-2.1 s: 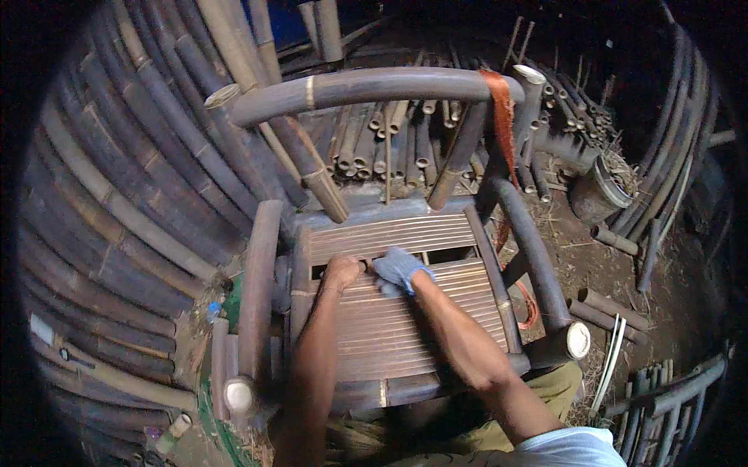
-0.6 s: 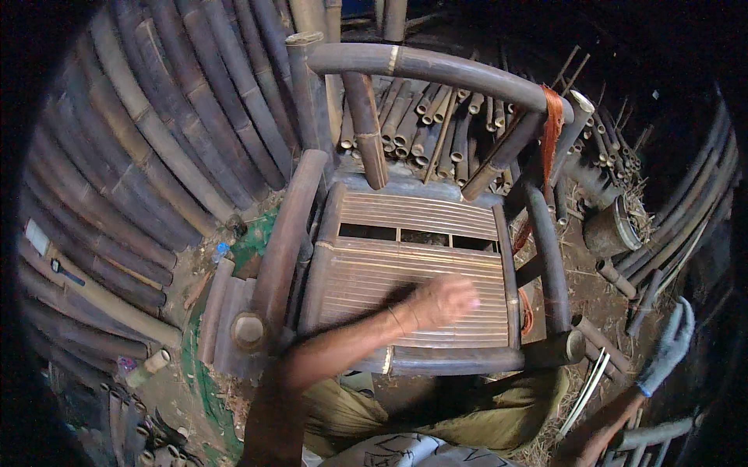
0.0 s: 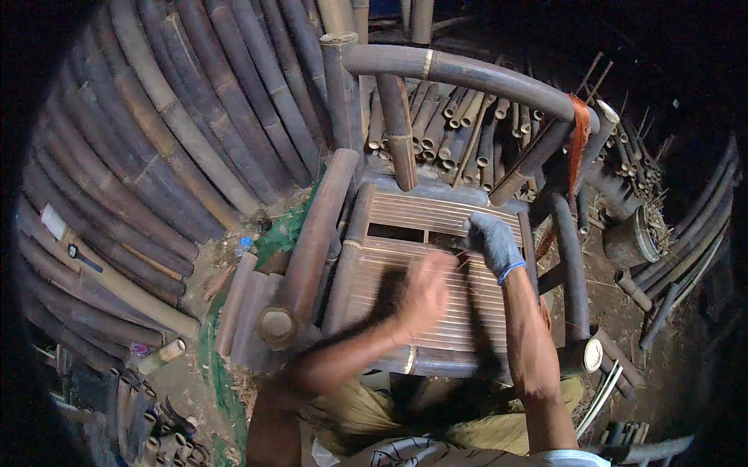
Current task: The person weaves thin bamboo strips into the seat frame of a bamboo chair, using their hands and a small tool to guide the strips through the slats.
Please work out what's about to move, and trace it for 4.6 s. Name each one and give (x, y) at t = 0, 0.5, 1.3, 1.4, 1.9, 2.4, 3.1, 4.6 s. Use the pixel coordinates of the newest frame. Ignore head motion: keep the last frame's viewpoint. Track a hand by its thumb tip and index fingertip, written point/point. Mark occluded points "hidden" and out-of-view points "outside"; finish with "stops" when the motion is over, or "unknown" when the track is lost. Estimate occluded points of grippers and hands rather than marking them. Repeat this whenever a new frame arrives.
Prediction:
thin orange string: (460, 255) (440, 255) (453, 259) (457, 258) (437, 254) (482, 257) (457, 238) (434, 239)
left hand: (443, 289)/(449, 269) (418, 240)/(412, 245) (418, 246)/(411, 225) (419, 247)/(410, 225) (409, 239)/(402, 238) (411, 247)/(419, 232) (406, 223)/(401, 227) (421, 238)/(416, 237)
right hand: (476, 215)/(466, 226) (449, 261)/(458, 267) (487, 264)/(480, 267) (490, 258)/(485, 261) (474, 239)/(474, 246) (524, 267)/(522, 270) (530, 214)/(531, 217) (452, 239)/(455, 241)

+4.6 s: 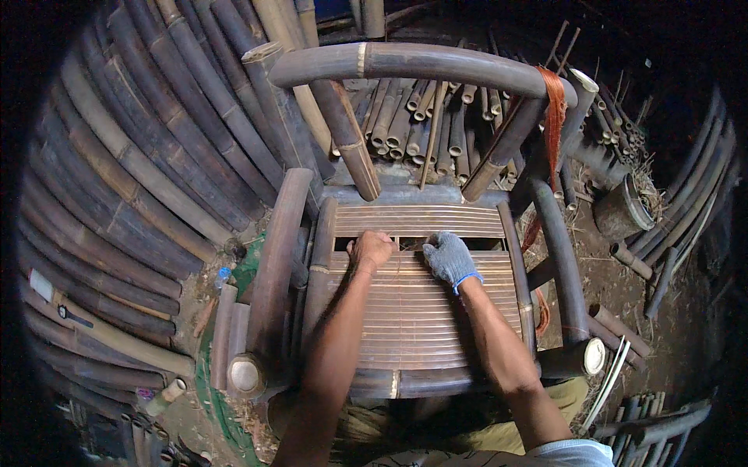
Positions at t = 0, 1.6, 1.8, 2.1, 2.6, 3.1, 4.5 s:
thin orange string: (409, 246) (656, 371) (659, 391) (571, 339) (508, 311) (407, 252) (577, 311)
left hand: (395, 247)/(390, 246) (379, 239)/(386, 222) (386, 247)/(401, 234) (395, 257)/(405, 251) (391, 246)/(378, 246) (404, 241)/(407, 244) (389, 266)/(389, 261)

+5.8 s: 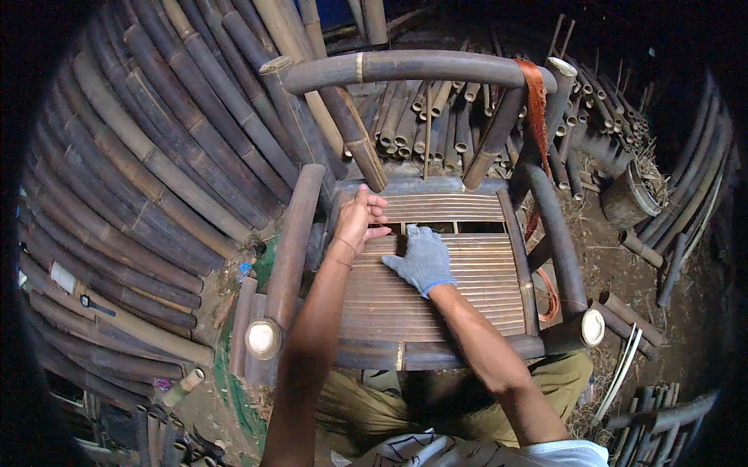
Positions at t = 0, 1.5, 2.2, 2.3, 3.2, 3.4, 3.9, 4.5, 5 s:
thin orange string: (392, 228) (484, 308) (265, 202) (233, 120) (563, 295) (473, 310) (436, 252) (415, 237) (410, 249)
left hand: (363, 184)/(383, 203) (424, 333)/(426, 326) (166, 176)/(181, 175) (156, 189)/(177, 189) (460, 283)/(468, 241) (536, 368)/(522, 365) (449, 298)/(449, 282) (398, 235)/(396, 242) (400, 237)/(397, 241)
right hand: (393, 257)/(412, 230) (550, 285)/(551, 265) (407, 222)/(414, 226) (400, 215)/(396, 220) (699, 360)/(697, 370) (674, 256)/(665, 244) (414, 219)/(414, 224) (426, 239)/(436, 242) (424, 249)/(432, 257)

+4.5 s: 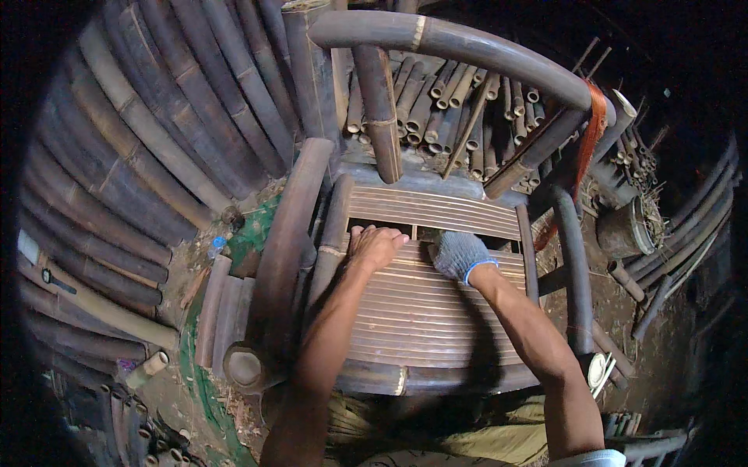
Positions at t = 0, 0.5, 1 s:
thin orange string: (423, 242) (418, 256) (468, 423)
left hand: (404, 236)/(399, 243) (406, 238)/(400, 241) (476, 276)/(495, 256)
right hand: (436, 247)/(444, 251) (435, 259)/(440, 267) outside

